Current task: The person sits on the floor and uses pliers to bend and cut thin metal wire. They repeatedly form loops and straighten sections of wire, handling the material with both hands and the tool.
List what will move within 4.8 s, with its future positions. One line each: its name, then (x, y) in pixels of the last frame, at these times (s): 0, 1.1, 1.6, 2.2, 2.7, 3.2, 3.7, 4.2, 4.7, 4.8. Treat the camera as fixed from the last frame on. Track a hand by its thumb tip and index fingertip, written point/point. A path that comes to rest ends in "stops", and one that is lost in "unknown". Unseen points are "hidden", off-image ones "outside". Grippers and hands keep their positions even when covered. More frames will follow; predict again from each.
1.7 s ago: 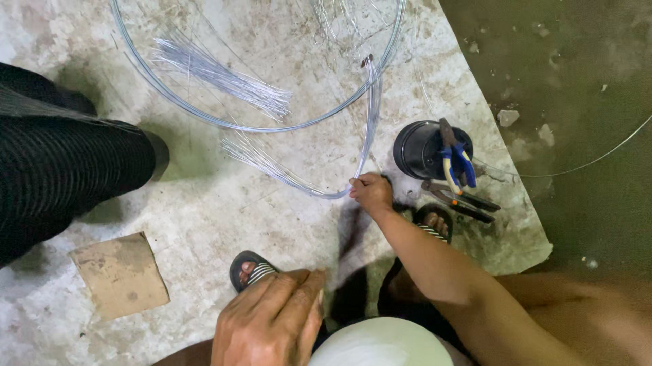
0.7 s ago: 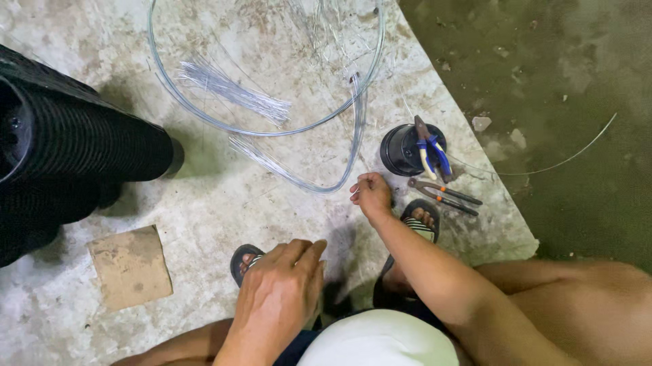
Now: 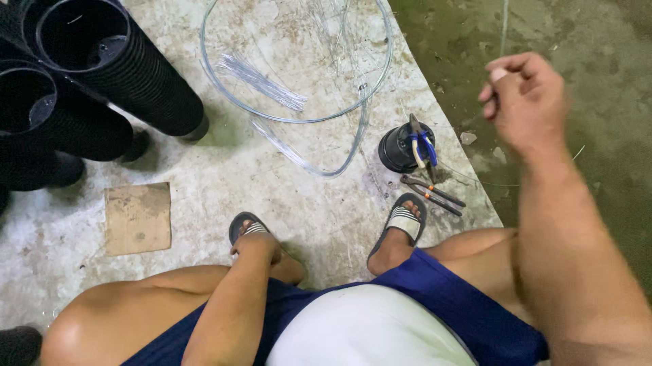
long thin metal wire: (504, 41) (567, 135) (587, 168) (471, 208) (317, 241) (334, 245) (335, 235) (323, 211) (345, 122) (344, 123)
left hand: (271, 257)/(261, 250) (324, 246)/(315, 227) (343, 248)/(343, 229) (370, 210)/(373, 193) (209, 164)/(216, 144) (262, 146)/(273, 139) (290, 113)/(301, 111) (323, 110)/(328, 106) (336, 128)/(340, 123) (334, 129)/(338, 125)
right hand: (494, 73)/(489, 74) (559, 156)/(553, 155) (578, 192)/(574, 196) (609, 222)/(598, 221) (387, 220)/(384, 211) (386, 197)/(384, 175) (361, 196)/(356, 179) (346, 163)/(346, 146) (356, 119)/(363, 104) (354, 119)/(360, 107)

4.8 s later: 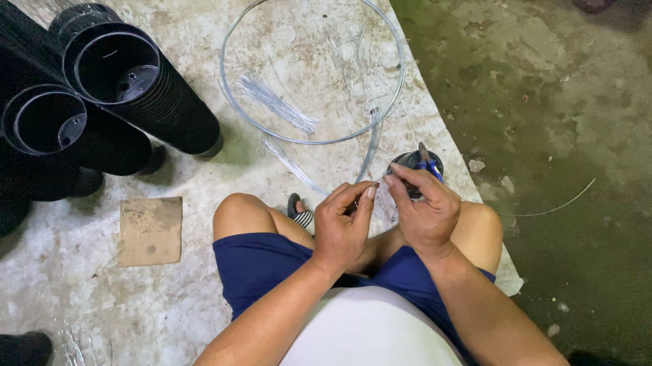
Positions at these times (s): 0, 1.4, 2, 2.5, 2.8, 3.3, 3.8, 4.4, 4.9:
long thin metal wire: (380, 183) (341, 226) (343, 225) (336, 213) (360, 227) (353, 230) (350, 231) (364, 233) (376, 242)
left hand: (371, 191)/(374, 185) (280, 164)/(292, 164) (213, 195)/(221, 199) (253, 176)/(254, 163) (352, 217)/(344, 208) (372, 234)/(372, 232) (367, 236)/(367, 233) (366, 239)/(363, 248) (370, 246)/(364, 246)
right hand: (389, 178)/(396, 168) (363, 230)/(363, 226) (419, 246)/(427, 238) (410, 232)/(410, 230) (397, 230)/(397, 229) (380, 242)/(377, 239) (381, 240)/(379, 244) (375, 245)/(375, 240) (389, 246)/(381, 245)

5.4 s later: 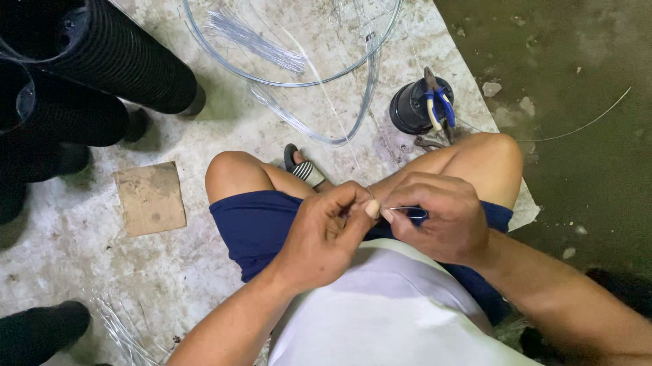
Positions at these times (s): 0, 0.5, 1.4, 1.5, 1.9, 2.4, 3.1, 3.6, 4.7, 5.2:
long thin metal wire: (377, 207) (389, 207) (390, 202) (390, 195) (401, 200) (392, 210) (480, 120) (281, 190) (251, 174) (248, 166)
shorter thin metal wire: hidden hidden hidden hidden hidden hidden hidden hidden (239, 87) (253, 158)
left hand: (376, 210)/(371, 219) (379, 215)/(377, 208) (389, 200)/(386, 206) (385, 200)/(380, 186) (388, 211)/(394, 185) (383, 220)/(382, 208) (219, 206)/(216, 193) (273, 202)/(273, 174) (255, 175)/(250, 163) (250, 172)/(247, 161)
right hand: (390, 216)/(391, 208) (403, 208)/(398, 204) (397, 206)/(402, 201) (399, 199)/(400, 191) (415, 203)/(415, 197) (433, 202)/(437, 215) (560, 104)/(563, 141) (298, 176)/(301, 182) (252, 121)/(233, 115) (251, 141)/(235, 131)

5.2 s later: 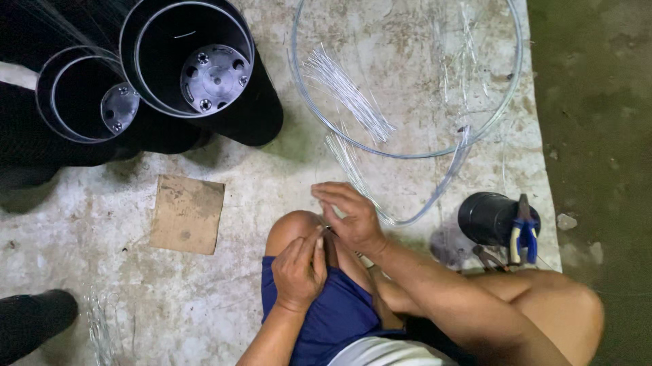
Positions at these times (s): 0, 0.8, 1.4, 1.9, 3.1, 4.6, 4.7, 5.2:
long thin metal wire: (319, 233) (419, 269) (446, 284) (346, 339) (440, 301) (453, 306) (452, 303) (465, 326)
shorter thin metal wire: (326, 226) (424, 259) (457, 276) (475, 278) (461, 294) (476, 295) (477, 292) (482, 319)
left hand: (319, 240)/(319, 228) (421, 283)/(434, 264) (450, 291)/(452, 277) (441, 311)/(454, 304) (444, 321)/(444, 311) (456, 331)/(462, 326) (452, 326)/(462, 320) (448, 325)/(464, 320)
right hand: (326, 206)/(317, 194) (436, 262)/(445, 234) (478, 262)/(477, 258) (480, 271)/(477, 266) (460, 290)/(461, 287) (461, 306)/(453, 299) (459, 305)/(453, 297) (484, 343)/(485, 340)

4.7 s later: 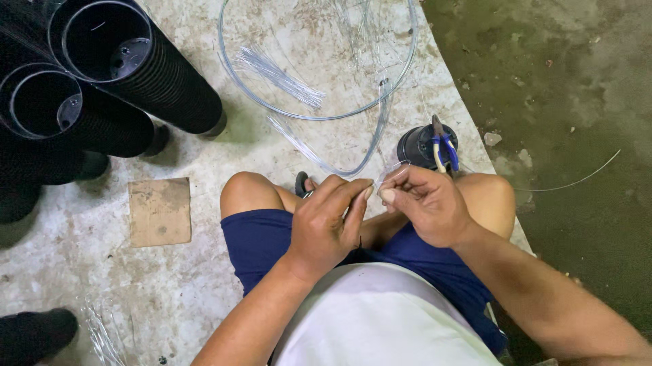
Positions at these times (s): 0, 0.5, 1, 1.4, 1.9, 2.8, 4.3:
long thin metal wire: (372, 186) (374, 189) (372, 194) (364, 186) (378, 204) (363, 190) (368, 216)
shorter thin metal wire: (389, 171) (385, 179) (391, 184) (378, 175) (384, 198) (376, 178) (381, 217)
left hand: (365, 193)/(366, 182) (367, 199)/(371, 185) (365, 200)/(368, 193) (359, 189)/(357, 181) (368, 212)/(372, 201) (355, 201)/(362, 185) (361, 230)/(363, 220)
right hand: (389, 196)/(384, 192) (390, 197)/(387, 191) (383, 194)/(375, 194) (379, 194)/(378, 191) (390, 196)/(392, 193) (373, 196)/(375, 199) (377, 210)/(378, 219)

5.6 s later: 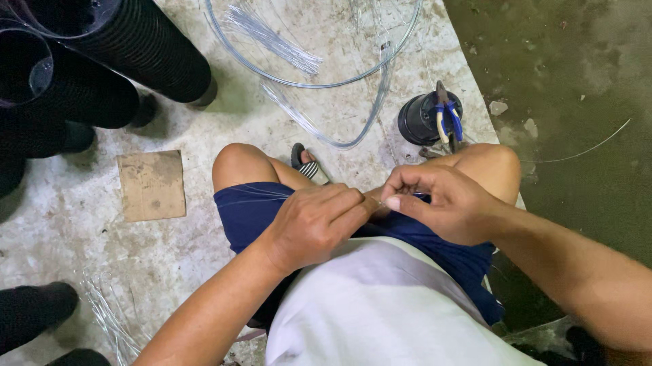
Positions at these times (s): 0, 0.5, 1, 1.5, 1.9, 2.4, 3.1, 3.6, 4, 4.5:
long thin metal wire: (367, 201) (372, 206) (371, 209) (392, 174) (425, 68) (470, 38) (447, 74) (445, 77) (444, 71) (440, 67)
shorter thin metal wire: (379, 202) (381, 208) (384, 208) (394, 175) (429, 69) (473, 35) (451, 77) stops
pliers with blue and cream handles: (446, 111) (446, 111) (446, 111) (446, 111) (443, 111) (435, 113) (406, 187) (402, 190) stops
left hand: (363, 218)/(365, 208) (367, 221)/(376, 212) (375, 211)/(373, 205) (406, 185)/(406, 169) (401, 156)/(397, 150) (386, 151)/(385, 138) (363, 171)/(363, 157) (360, 172)/(360, 161) (361, 173)/(360, 167) (360, 170)/(360, 169)
right hand: (394, 205)/(389, 207) (389, 214)/(388, 216) (400, 212)/(404, 207) (404, 172)/(397, 170) (429, 129)/(448, 113) (435, 128)/(450, 115) (402, 205)/(401, 199) (399, 208)/(409, 206) (400, 207)/(404, 201) (395, 211)/(391, 199)

